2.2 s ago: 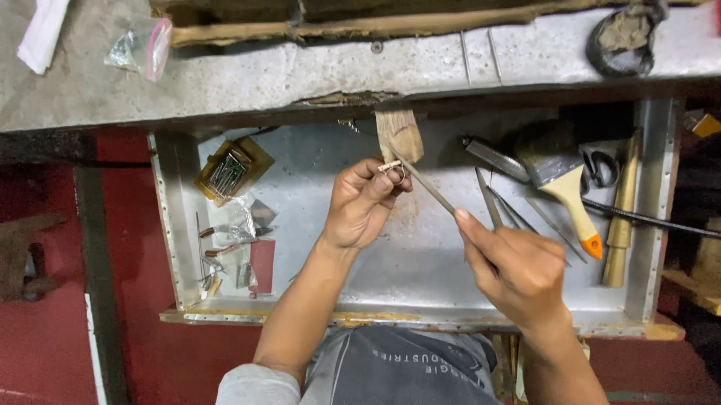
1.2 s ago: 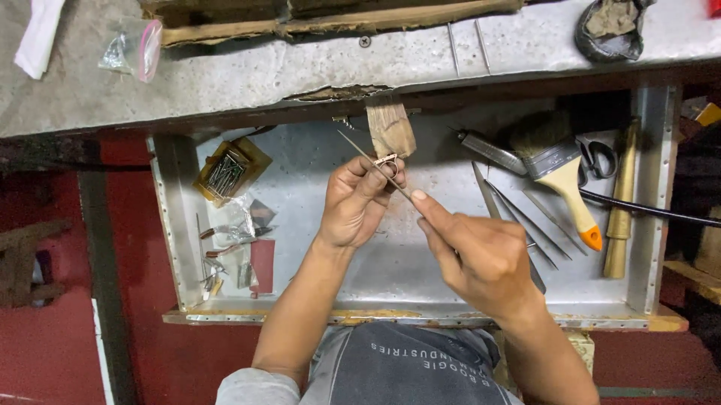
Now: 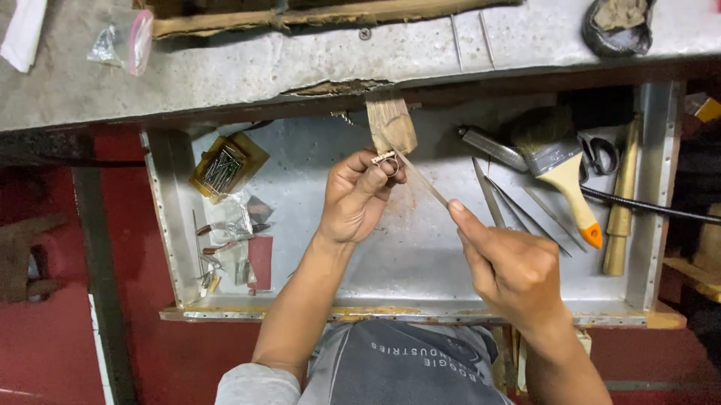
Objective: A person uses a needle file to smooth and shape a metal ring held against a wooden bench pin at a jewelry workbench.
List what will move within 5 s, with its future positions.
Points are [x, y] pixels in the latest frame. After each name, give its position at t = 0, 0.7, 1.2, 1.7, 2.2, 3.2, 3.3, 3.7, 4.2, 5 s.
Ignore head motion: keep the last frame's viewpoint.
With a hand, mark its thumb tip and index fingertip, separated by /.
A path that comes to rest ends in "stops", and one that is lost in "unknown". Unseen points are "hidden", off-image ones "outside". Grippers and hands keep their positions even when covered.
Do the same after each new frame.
metal ring: [386, 163] [382, 166] [384, 164] [382, 163] [383, 163] [383, 161] [384, 161] [386, 161] [400, 210] [387, 161]
needle file: [429, 188] [428, 192] [413, 175] [427, 189] [413, 180] [383, 170] [408, 174] [419, 173] [377, 167] [415, 178]
left hand: [384, 172]/[387, 171] [379, 173]/[384, 173] [380, 172]/[385, 170] [378, 172]/[383, 170] [379, 171]/[384, 171] [378, 169]/[382, 170] [377, 171]/[380, 172] [379, 168]/[382, 170] [397, 214]/[408, 212] [382, 168]/[385, 168]
right hand: [471, 229]/[453, 215] [466, 235]/[450, 220] [456, 218]/[436, 203] [467, 232]/[450, 217] [455, 220]/[433, 205] [434, 210]/[412, 198] [464, 214]/[436, 203] [468, 213]/[445, 200] [415, 201]/[410, 200] [448, 217]/[434, 208]

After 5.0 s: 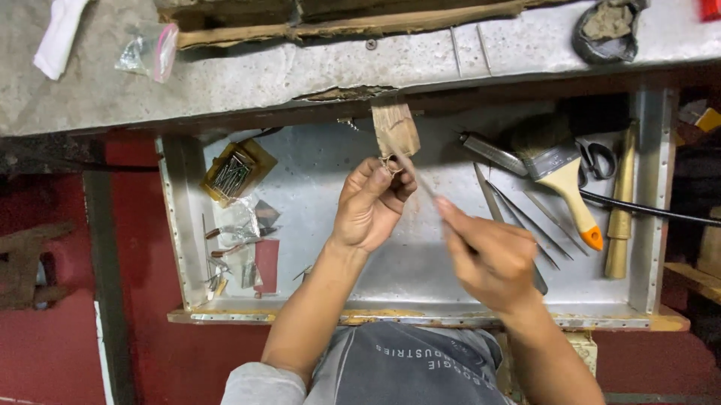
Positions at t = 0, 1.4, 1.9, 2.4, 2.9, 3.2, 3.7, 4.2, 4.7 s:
metal ring: [391, 164] [391, 160] [397, 169] [396, 162] [397, 162] [396, 160] [401, 164] [400, 165] [427, 246]
needle file: [418, 178] [389, 166] [402, 166] [386, 170] [384, 168] [386, 163] [402, 172] [427, 187] [444, 209]
left hand: [386, 171]/[389, 171] [385, 171]/[385, 170] [394, 181]/[393, 168] [389, 175]/[390, 164] [391, 172]/[389, 163] [388, 174]/[387, 165] [391, 175]/[391, 166] [392, 176]/[393, 168] [426, 264]/[425, 244]
right hand: [449, 215]/[436, 206] [428, 207]/[415, 198] [441, 208]/[425, 199] [422, 211]/[406, 199] [428, 207]/[410, 198] [428, 208]/[410, 199] [447, 218]/[429, 209] [458, 226]/[448, 218] [435, 246]/[433, 232]

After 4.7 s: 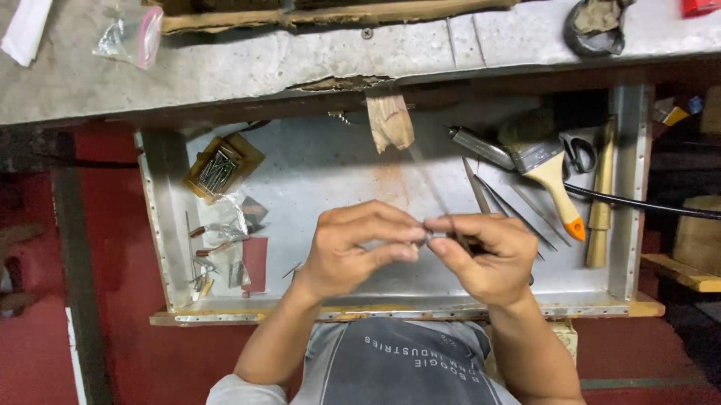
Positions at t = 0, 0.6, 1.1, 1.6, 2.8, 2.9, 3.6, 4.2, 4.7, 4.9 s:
metal ring: [424, 239] [424, 251] [423, 249] [427, 253] [376, 159] [382, 144] [407, 142] [398, 142] stops
needle file: [439, 202] [467, 206] [464, 210] [456, 212] [457, 186] [444, 195] [456, 182] [415, 152] [448, 157] [412, 152]
left hand: [423, 256]/[423, 236] [423, 256]/[422, 239] [425, 254]/[422, 233] [430, 260]/[429, 238] [377, 158]/[372, 151] [377, 148]/[372, 141] [399, 140]/[407, 125] stops
right hand: [431, 239]/[429, 226] [437, 251]/[443, 240] [434, 257]/[439, 248] [433, 264]/[438, 251] [481, 232]/[482, 214] [474, 237]/[471, 224] [502, 215]/[501, 202] [458, 163]/[435, 157] [491, 165]/[484, 167] [441, 171]/[435, 154]

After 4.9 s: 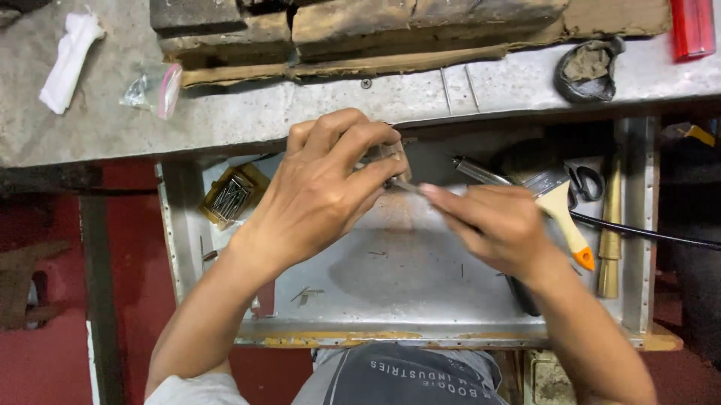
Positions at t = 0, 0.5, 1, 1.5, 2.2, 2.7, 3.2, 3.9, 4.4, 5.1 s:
needle file: [408, 187] [416, 182] [438, 204] [457, 205] [417, 186] [419, 182] [440, 206] [446, 190] [417, 188] [421, 196]
left hand: [389, 177]/[397, 163] [389, 174]/[397, 160] [382, 183]/[394, 163] [409, 180]/[363, 177] [393, 179]/[393, 165] [390, 174]/[394, 159] [387, 181]/[390, 163] [385, 177]/[388, 165] [386, 169]/[395, 159] [399, 161]/[393, 163]
right hand: [438, 204]/[429, 190] [453, 188]/[437, 181] [485, 235]/[475, 212] [509, 239]/[512, 227] [459, 197]/[441, 193] [454, 188]/[440, 189] [483, 239]/[475, 214] [501, 193]/[483, 199] [469, 202]/[437, 200] [465, 227]/[448, 215]

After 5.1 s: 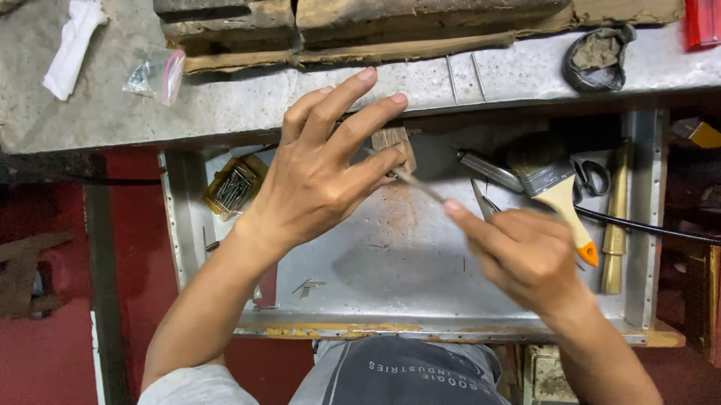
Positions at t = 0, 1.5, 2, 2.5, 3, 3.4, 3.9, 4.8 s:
needle file: [425, 189] [423, 186] [419, 181] [443, 190] [410, 171] [416, 175] [414, 188] [441, 201]
left hand: [404, 152]/[397, 154] [404, 169]/[409, 147] [398, 181]/[403, 154] [394, 176]/[398, 155] [392, 176]/[400, 150] [410, 184]/[404, 148] [396, 191]/[391, 157] [394, 189]/[396, 157]
right hand: [468, 220]/[452, 208] [455, 208]/[446, 191] [457, 199]/[442, 187] [494, 208]/[477, 208] [447, 190]/[438, 177] [446, 190]/[435, 177] [454, 214]/[440, 198] [487, 231]/[479, 211]

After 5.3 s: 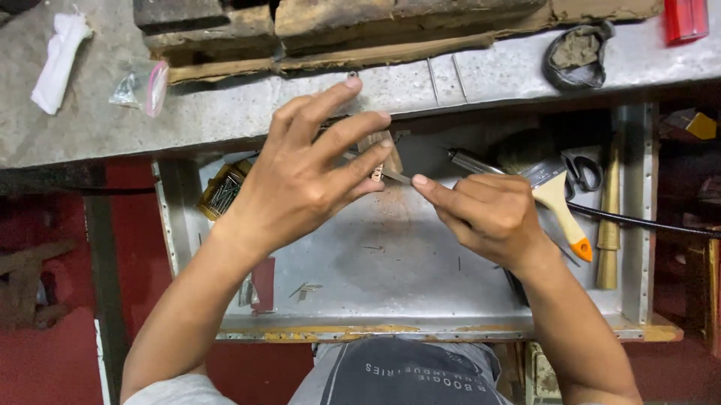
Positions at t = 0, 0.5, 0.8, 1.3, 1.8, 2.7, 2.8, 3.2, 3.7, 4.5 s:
needle file: [399, 178] [422, 195] [434, 176] [404, 178] [426, 169] [424, 190] [425, 192] [421, 192] [419, 200] [420, 191]
left hand: [390, 179]/[385, 147] [388, 174]/[386, 153] [382, 171]/[385, 156] [382, 169]/[384, 154] [378, 174]/[385, 153] [408, 197]/[354, 170] [392, 203]/[386, 140] [388, 177]/[388, 156] [383, 169]/[388, 154] [377, 172]/[387, 156]
right hand: [441, 187]/[421, 181] [464, 227]/[455, 203] [491, 176]/[475, 184] [441, 196]/[430, 178] [473, 161]/[469, 167] [468, 219]/[463, 207] [471, 216]/[458, 208] [466, 226]/[454, 212] [457, 244]/[451, 217] [457, 224]/[455, 208]

